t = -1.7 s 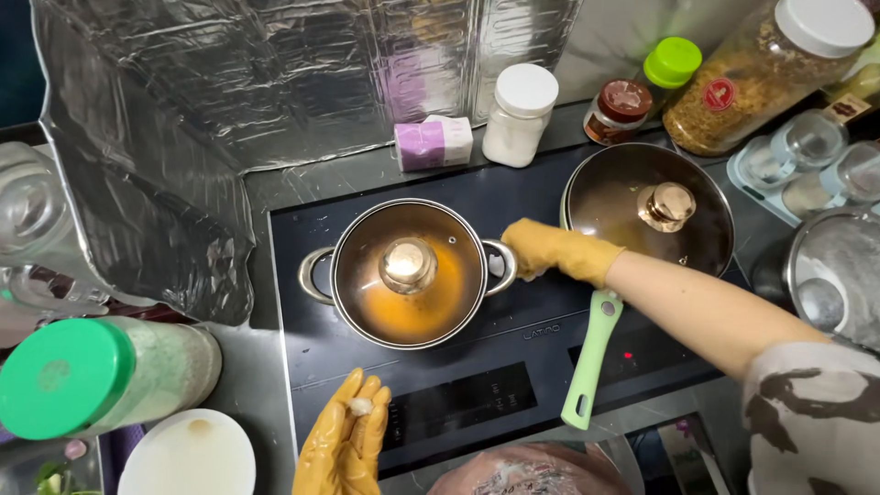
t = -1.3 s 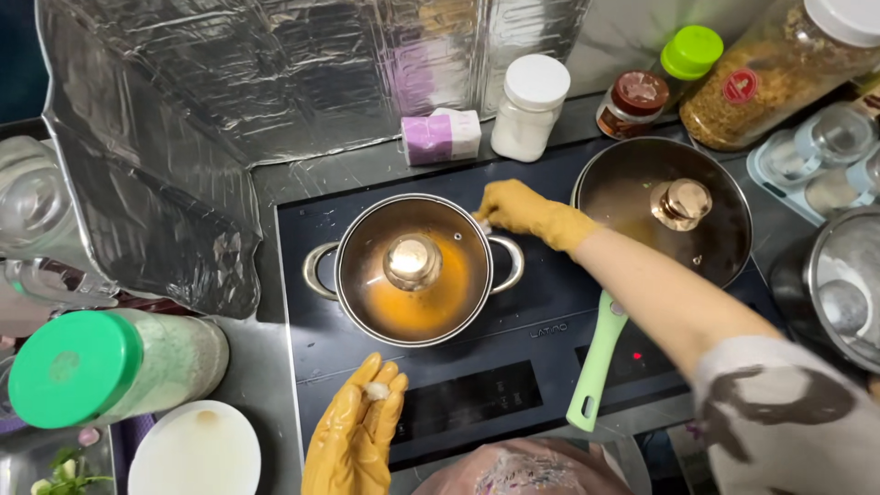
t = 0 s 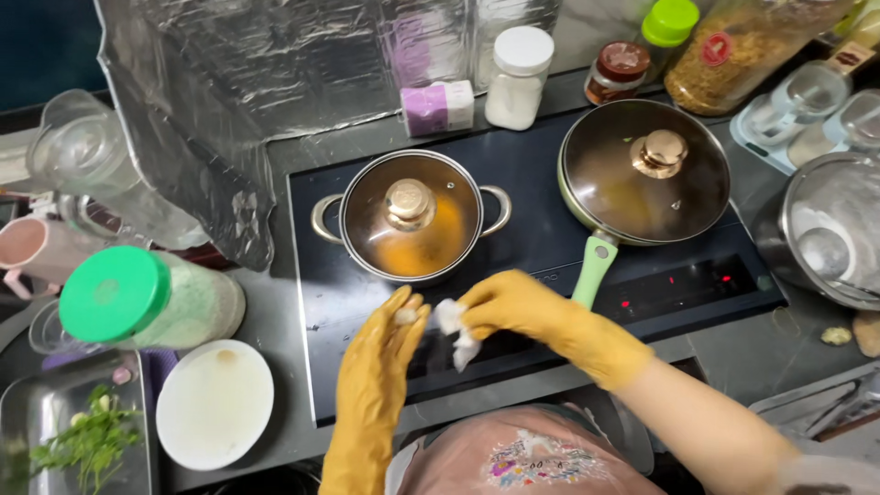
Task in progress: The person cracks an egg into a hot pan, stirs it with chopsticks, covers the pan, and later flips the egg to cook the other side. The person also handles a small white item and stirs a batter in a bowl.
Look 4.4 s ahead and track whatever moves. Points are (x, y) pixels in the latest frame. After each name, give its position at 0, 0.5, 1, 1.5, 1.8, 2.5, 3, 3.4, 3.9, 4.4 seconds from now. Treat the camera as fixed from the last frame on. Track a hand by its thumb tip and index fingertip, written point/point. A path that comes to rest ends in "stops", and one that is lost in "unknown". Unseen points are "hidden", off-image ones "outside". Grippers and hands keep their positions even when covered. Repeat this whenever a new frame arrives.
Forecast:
white paper tissue: (457, 331) (499, 301) (538, 304) (560, 320) (568, 313) (595, 310) (606, 299) (619, 300) (667, 303) (705, 324)
left hand: (384, 312)/(406, 292) (486, 303)/(489, 276) (518, 299)/(490, 259) (557, 305)/(567, 300) (570, 327)/(571, 308) (602, 320)/(602, 306) (612, 308)/(610, 294) (628, 305)/(622, 294) (678, 310)/(670, 301) (711, 334)/(704, 321)
right hand: (467, 320)/(452, 322) (506, 302)/(495, 294) (538, 299)/(540, 286) (566, 320)/(556, 302) (585, 329)/(579, 289) (665, 320)/(663, 289) (793, 308)/(774, 273) (729, 306)/(704, 287) (779, 349)/(773, 334) (804, 414)/(813, 425)

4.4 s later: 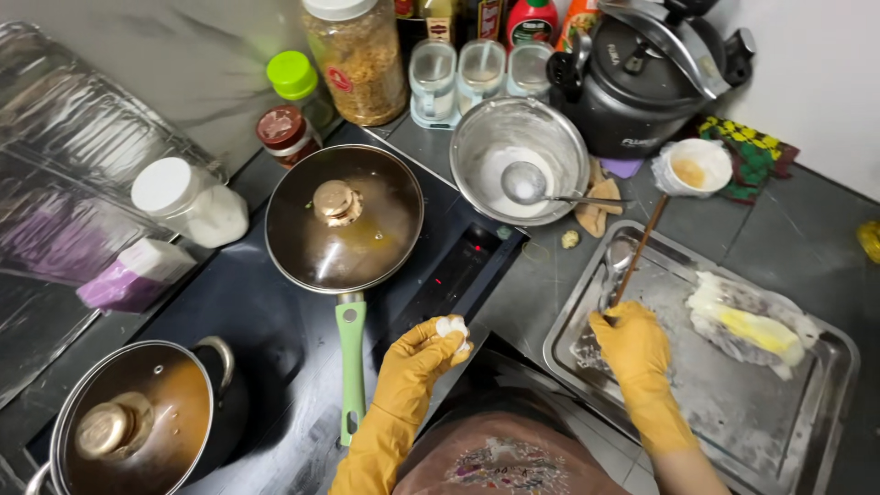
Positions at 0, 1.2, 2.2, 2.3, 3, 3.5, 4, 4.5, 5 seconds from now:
white paper tissue: (452, 330) (561, 340) outside outside hidden hidden hidden hidden hidden
large glass frying pan lid with copper knob: (344, 217) (344, 217) (344, 217) (344, 217) (344, 217) (344, 217) (344, 217) (350, 217) (328, 150)
left hand: (457, 339)/(455, 324) (567, 362)/(560, 341) (848, 475)/(852, 478) (868, 489)/outside (773, 465)/(788, 461) (477, 455)/(523, 429) (321, 453)/(338, 422) (295, 398)/(311, 375) (304, 373)/(320, 355)
right hand: (596, 315)/(611, 314) (600, 339)/(585, 316) outside outside outside (713, 420)/(653, 402) (426, 337)/(419, 320) (323, 217)/(330, 195) (310, 130)/(312, 106)

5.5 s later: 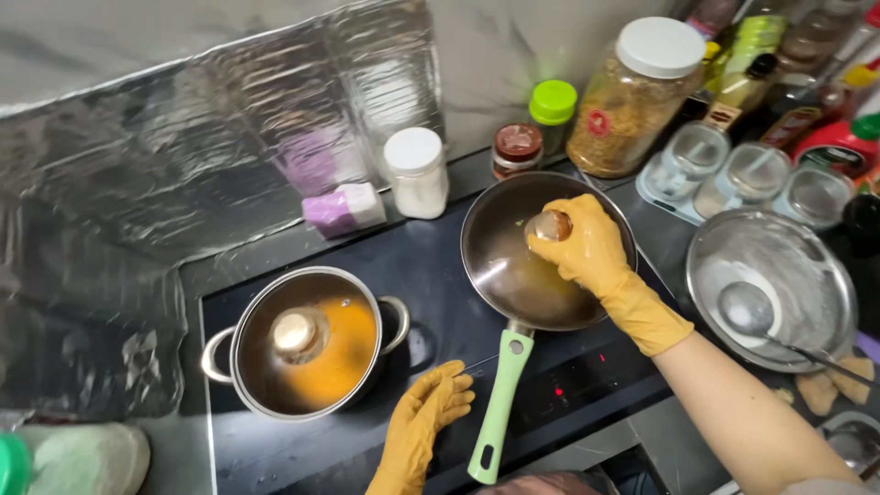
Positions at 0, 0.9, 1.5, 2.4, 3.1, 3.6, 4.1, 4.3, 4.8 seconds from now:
large glass frying pan lid with copper knob: (546, 249) (486, 248) (312, 275) (315, 260) stops
brown wooden chopsticks: (859, 465) (859, 465) (859, 465) (859, 465) outside (692, 308) (632, 232) (640, 228) (649, 217)
left hand: (447, 379)/(460, 366) (426, 381)/(440, 367) (411, 405)/(423, 384) (496, 384)/(510, 371) (507, 405)/(506, 380) (472, 379)/(473, 359) (447, 365)/(452, 347) (452, 359)/(456, 341) (452, 355)/(457, 339)
right hand: (535, 242)/(544, 217) (466, 211)/(475, 191) (301, 254)/(321, 249) (745, 456)/(733, 444) outside (684, 290)/(679, 299) (626, 225)/(622, 230) (635, 221)/(629, 227) (646, 209)/(636, 214)

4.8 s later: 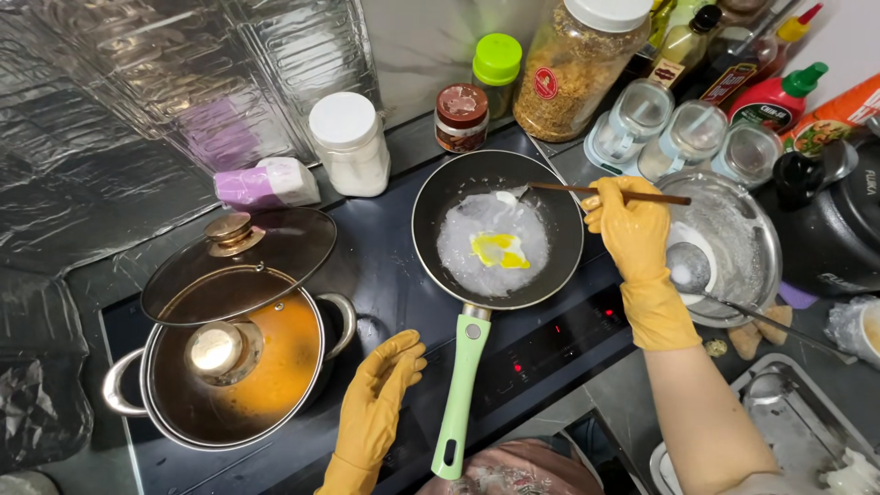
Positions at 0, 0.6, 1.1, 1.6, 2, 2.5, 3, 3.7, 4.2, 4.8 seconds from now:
brown wooden chopsticks: (608, 193) (585, 187) (631, 170) (567, 290) (576, 294) (600, 295) (580, 282) (541, 263) (556, 291) (574, 300)
right hand: (604, 184)/(594, 190) (582, 177)/(567, 187) (639, 145)/(617, 167) (557, 284)/(548, 290) (579, 299)/(562, 298) (592, 283)/(575, 292) (580, 275)/(564, 272) (539, 261)/(526, 261) (555, 288)/(538, 304) (564, 295)/(548, 292)

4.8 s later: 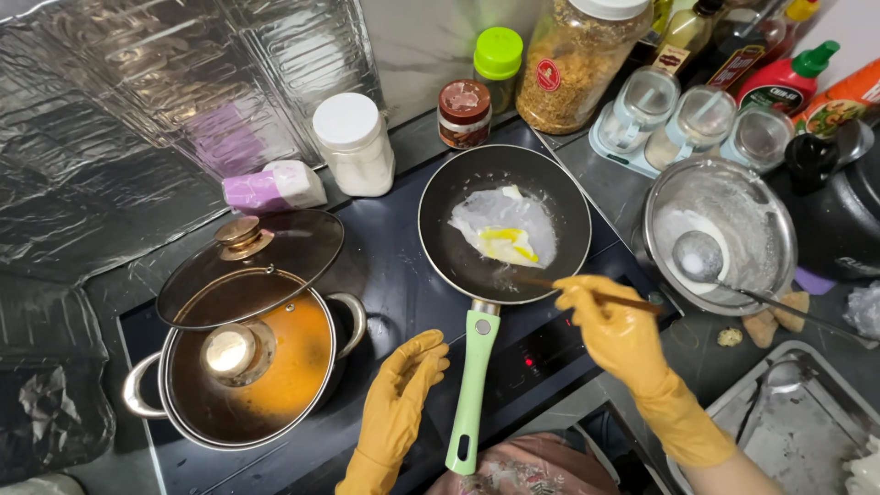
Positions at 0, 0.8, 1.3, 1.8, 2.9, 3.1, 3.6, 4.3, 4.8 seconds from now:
brown wooden chopsticks: (584, 293) (591, 297) (580, 267) (597, 271) (586, 272) (586, 271) (589, 265) (586, 276) (631, 259)
right hand: (574, 289)/(558, 286) (577, 294)/(567, 295) (570, 265)/(558, 256) (588, 270)/(585, 274) (580, 267)/(564, 266) (582, 267)/(566, 266) (581, 261)/(566, 259) (578, 273)/(563, 272) (649, 250)/(620, 248)

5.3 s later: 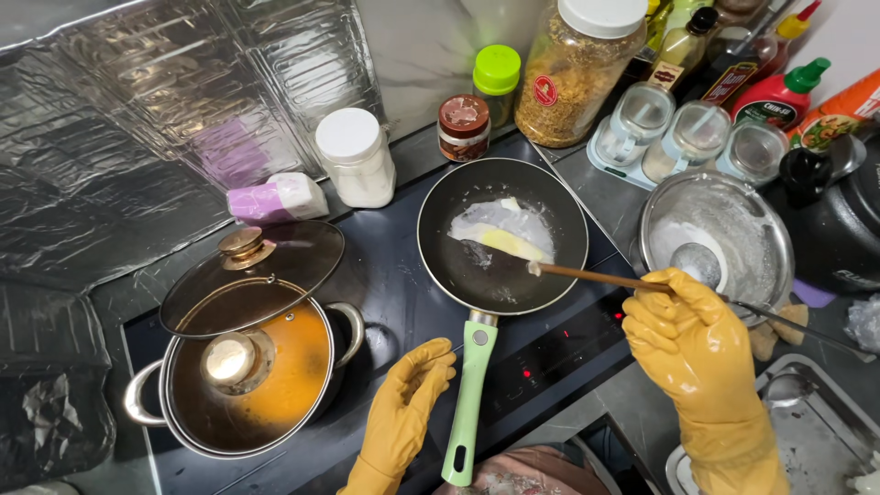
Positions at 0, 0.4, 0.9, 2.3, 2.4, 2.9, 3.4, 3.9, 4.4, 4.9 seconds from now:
brown wooden chopsticks: (627, 282) (631, 285) (572, 290) (573, 279) (541, 291) (546, 288) (548, 288) (593, 294) (557, 287) (623, 263)
right hand: (667, 278)/(650, 280) (669, 278)/(655, 281) (564, 287)/(550, 286) (559, 276)/(550, 273) (520, 289)/(514, 280) (534, 284)/(518, 283) (540, 280)/(522, 280) (587, 287)/(571, 285) (550, 294)/(534, 275) (601, 252)/(583, 255)

